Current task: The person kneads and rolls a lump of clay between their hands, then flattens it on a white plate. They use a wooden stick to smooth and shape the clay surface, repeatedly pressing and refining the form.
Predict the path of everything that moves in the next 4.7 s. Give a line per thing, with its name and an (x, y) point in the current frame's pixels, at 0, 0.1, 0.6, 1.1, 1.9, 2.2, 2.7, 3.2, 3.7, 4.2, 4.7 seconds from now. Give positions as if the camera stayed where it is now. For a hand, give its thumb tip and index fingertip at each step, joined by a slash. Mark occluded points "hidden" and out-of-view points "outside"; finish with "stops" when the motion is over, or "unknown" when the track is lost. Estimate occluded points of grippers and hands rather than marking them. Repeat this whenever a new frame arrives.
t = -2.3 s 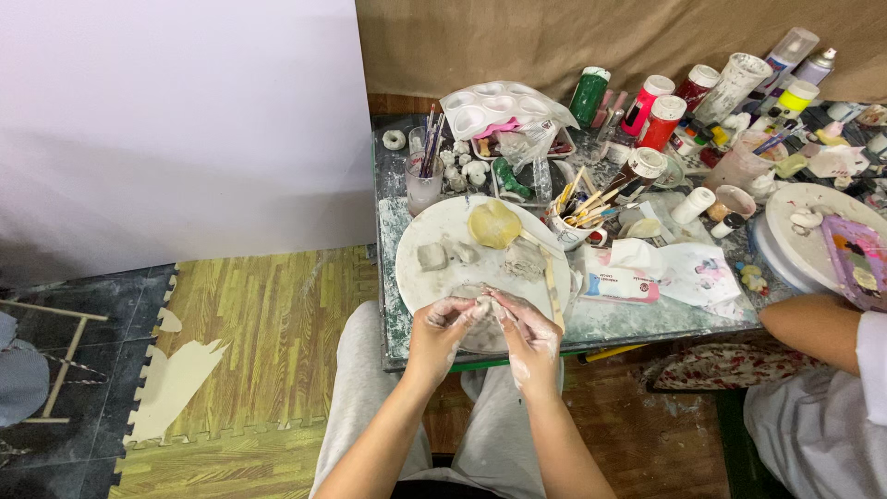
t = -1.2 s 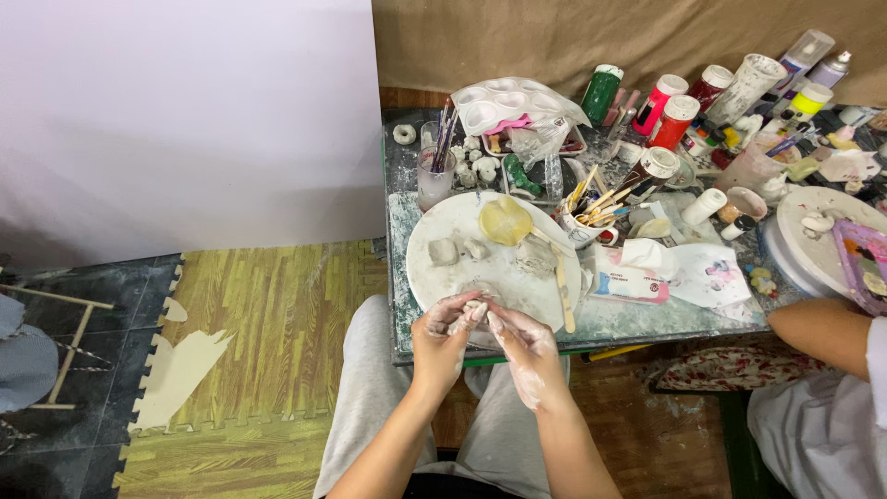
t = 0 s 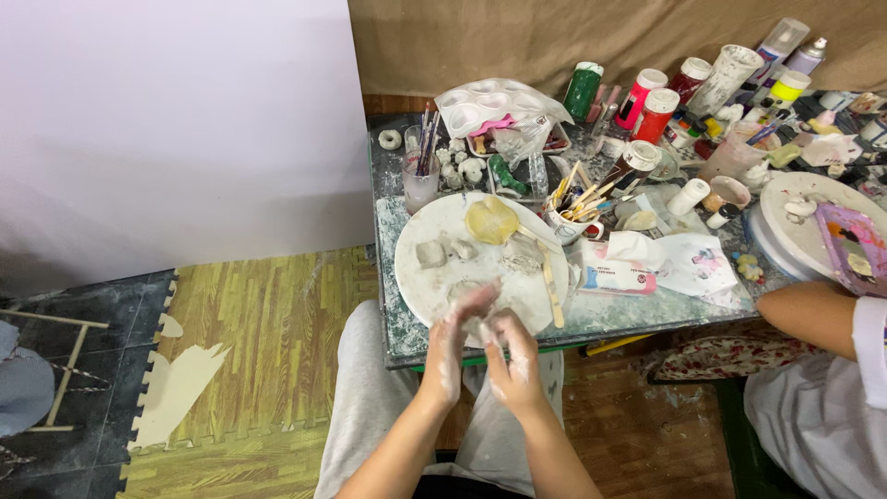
small lump of grey clay: (474, 330) (464, 337) hidden hidden hidden hidden hidden (408, 240) (400, 242) (408, 256) (418, 272)
left hand: (448, 314)/(493, 287) (440, 293)/(482, 274) (449, 336)/(506, 305) (432, 340)/(475, 282) (459, 307)/(489, 289) (461, 300)/(472, 264) (515, 322)/(495, 251) (372, 216)/(390, 198) (373, 222)/(388, 200) (378, 220)/(393, 197) (395, 236)/(413, 211)
right hand: (484, 334)/(483, 329) (475, 341)/(472, 331) (504, 316)/(527, 274) (504, 337)/(508, 286) (474, 293)/(470, 239) (478, 283)/(499, 241) (492, 293)/(501, 251) (429, 160)/(433, 135) (399, 197)/(402, 173) (396, 270)/(378, 229) (441, 310)/(433, 275)

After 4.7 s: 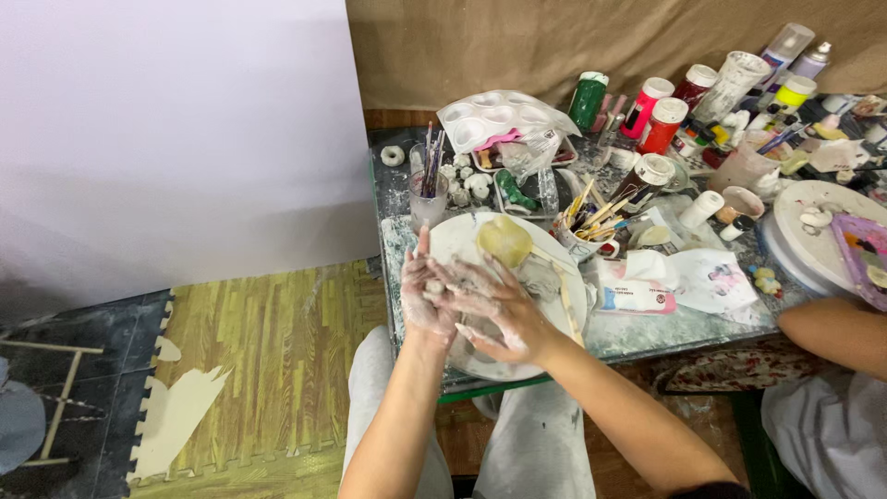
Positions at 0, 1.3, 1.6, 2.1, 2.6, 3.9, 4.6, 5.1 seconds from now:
left hand: (409, 247)/(429, 222) (434, 291)/(471, 243) (441, 297)/(459, 256) (460, 310)/(488, 276) (448, 308)/(505, 278) (435, 297)/(488, 267) (505, 308)/(533, 283) (481, 299)/(525, 262)
right hand: (463, 330)/(458, 296) (456, 305)/(455, 244) (469, 332)/(466, 251) (459, 337)/(449, 257) (489, 357)/(485, 277) (505, 347)/(521, 304) (496, 393)/(510, 310) (507, 386)/(528, 307)

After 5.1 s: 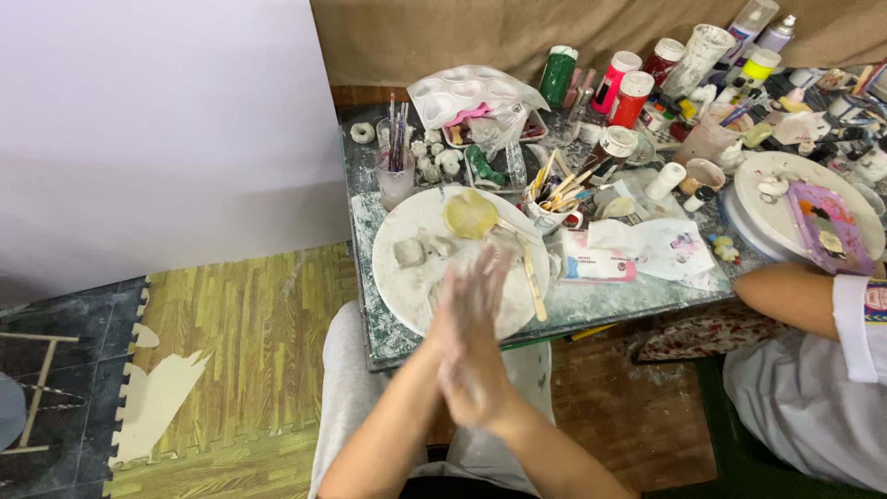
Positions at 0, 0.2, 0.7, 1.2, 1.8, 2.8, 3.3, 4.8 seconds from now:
left hand: (442, 283)/(487, 248) (489, 302)/(511, 298) (460, 297)/(477, 272) (451, 291)/(493, 275) (460, 292)/(473, 276) (467, 294)/(467, 271) (440, 293)/(465, 272) (440, 292)/(473, 261)
right hand: (457, 356)/(472, 279) (483, 320)/(499, 245) (440, 341)/(456, 263) (433, 378)/(434, 299) (439, 409)/(437, 315) (431, 358)/(460, 265) (435, 376)/(430, 305) (457, 401)/(452, 280)

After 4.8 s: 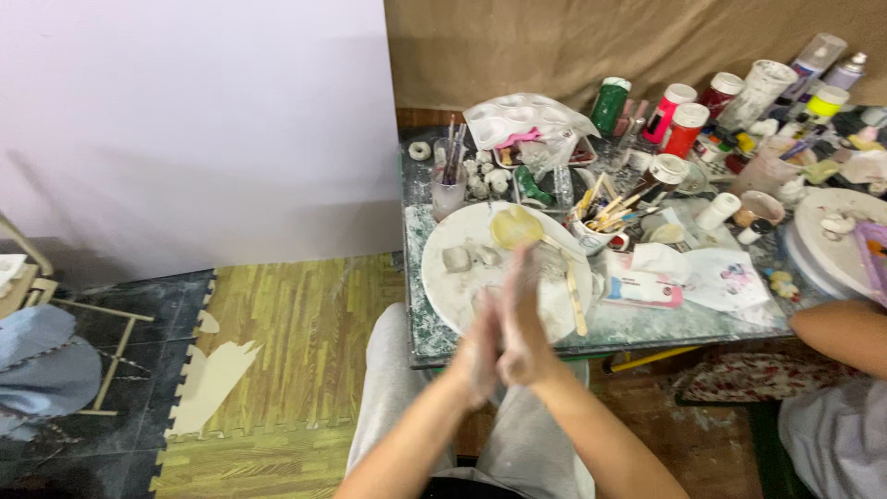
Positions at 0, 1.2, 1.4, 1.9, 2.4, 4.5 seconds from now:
small lump of grey clay: hidden (515, 338) (479, 332) hidden hidden hidden
left hand: (473, 290)/(508, 265) (480, 285)/(507, 237) (449, 282)/(473, 235) (465, 275)/(502, 244) (442, 269)/(484, 233) (463, 300)/(487, 282)
right hand: (483, 391)/(487, 275) (524, 306)/(515, 253) (475, 366)/(475, 274) (490, 382)/(493, 277) (490, 300)/(538, 262) (442, 335)/(441, 264)

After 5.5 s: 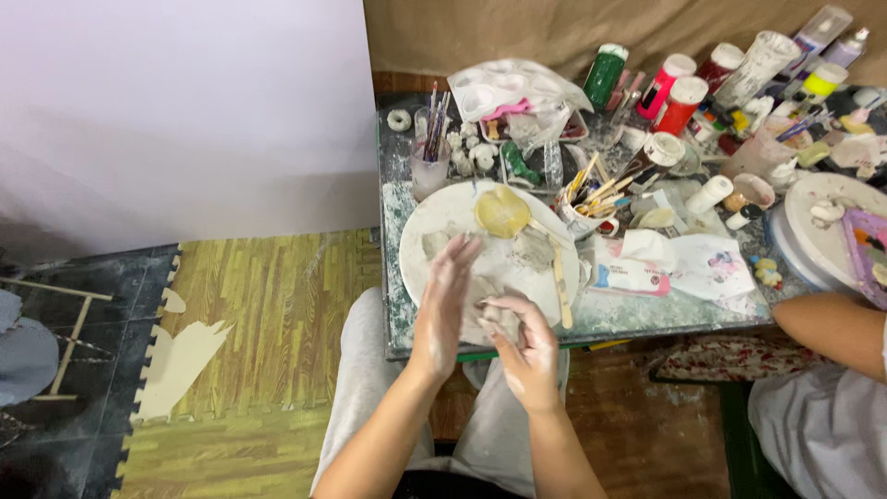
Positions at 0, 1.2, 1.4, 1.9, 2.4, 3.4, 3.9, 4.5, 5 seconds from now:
small lump of grey clay: (498, 319) (499, 349) (497, 347) (495, 348) (502, 348) (495, 356) (491, 371) (489, 356) (495, 358)
left hand: (442, 277)/(461, 239) (486, 358)/(500, 330) (487, 360)/(502, 326) (488, 360)/(501, 328) (488, 362)/(502, 331) (487, 375)/(505, 342) (473, 383)/(493, 364) (478, 376)/(489, 347) (491, 357)/(508, 353)
right hand: (487, 330)/(491, 304) (495, 349)/(484, 338) (494, 348)/(484, 338) (492, 351)/(485, 342) (501, 353)/(491, 339) (506, 353)/(487, 347) (492, 394)/(493, 348) (496, 377)/(488, 345) (486, 379)/(492, 340)

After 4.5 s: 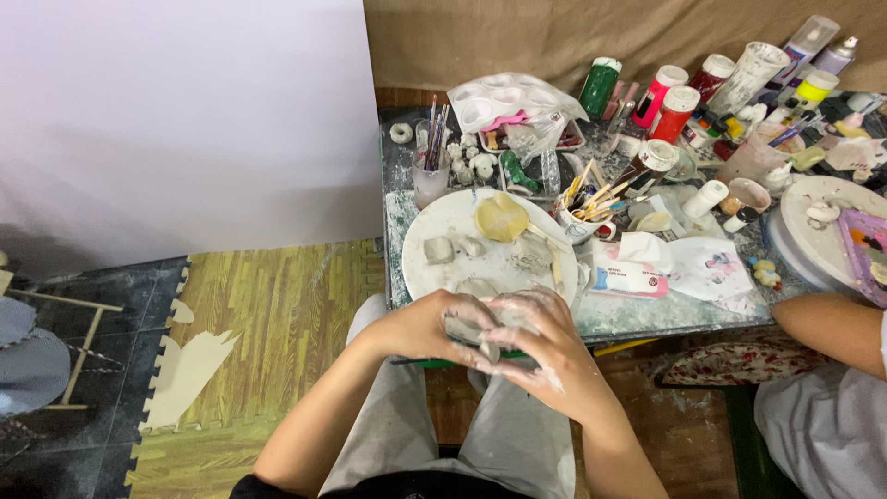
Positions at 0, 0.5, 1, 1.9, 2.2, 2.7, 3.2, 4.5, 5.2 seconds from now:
small lump of grey clay: (489, 349) (495, 351) (496, 357) (497, 342) (498, 347) (488, 317) (503, 329) hidden (495, 323)
left hand: (479, 369)/(489, 341) (492, 351)/(509, 347) (492, 354)/(508, 355) (494, 346)/(508, 338) (496, 349)/(515, 343) (486, 323)/(501, 321) (494, 329)/(507, 309) (500, 340)/(509, 316) (489, 323)/(470, 287)
right hand: (496, 370)/(488, 338) (486, 372)/(491, 332) (487, 372)/(493, 339) (493, 354)/(494, 320) (490, 358)/(496, 330) (488, 356)/(516, 301) (513, 329)/(494, 326) (521, 328)/(500, 321) (516, 327)/(491, 320)

